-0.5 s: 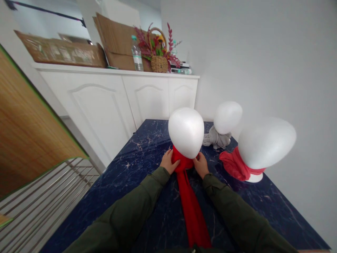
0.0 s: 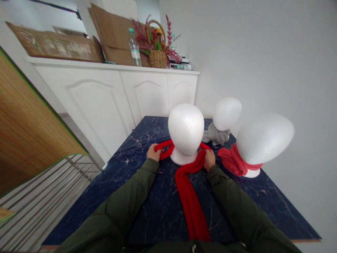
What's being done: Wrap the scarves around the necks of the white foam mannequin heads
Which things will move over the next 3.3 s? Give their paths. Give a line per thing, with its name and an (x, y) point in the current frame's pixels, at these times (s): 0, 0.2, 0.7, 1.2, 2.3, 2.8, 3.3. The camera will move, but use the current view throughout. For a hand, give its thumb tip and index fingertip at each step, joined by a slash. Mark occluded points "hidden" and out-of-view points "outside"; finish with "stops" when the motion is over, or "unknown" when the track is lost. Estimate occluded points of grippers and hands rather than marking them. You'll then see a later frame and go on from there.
white foam mannequin head: (186, 131) (186, 131) (187, 131) (136, 117) (144, 115) stops
red scarf: (185, 179) (186, 180) (186, 181) hidden (178, 182) (178, 184) (177, 185)
left hand: (161, 148)/(161, 145) (158, 145)/(153, 141) (186, 155)/(178, 141) (148, 137)/(137, 133) (163, 149)/(155, 140) (181, 175)/(183, 166) (181, 170)/(183, 162)
right hand: (205, 149)/(203, 149) (208, 148)/(207, 150) (197, 154)/(196, 151) unknown

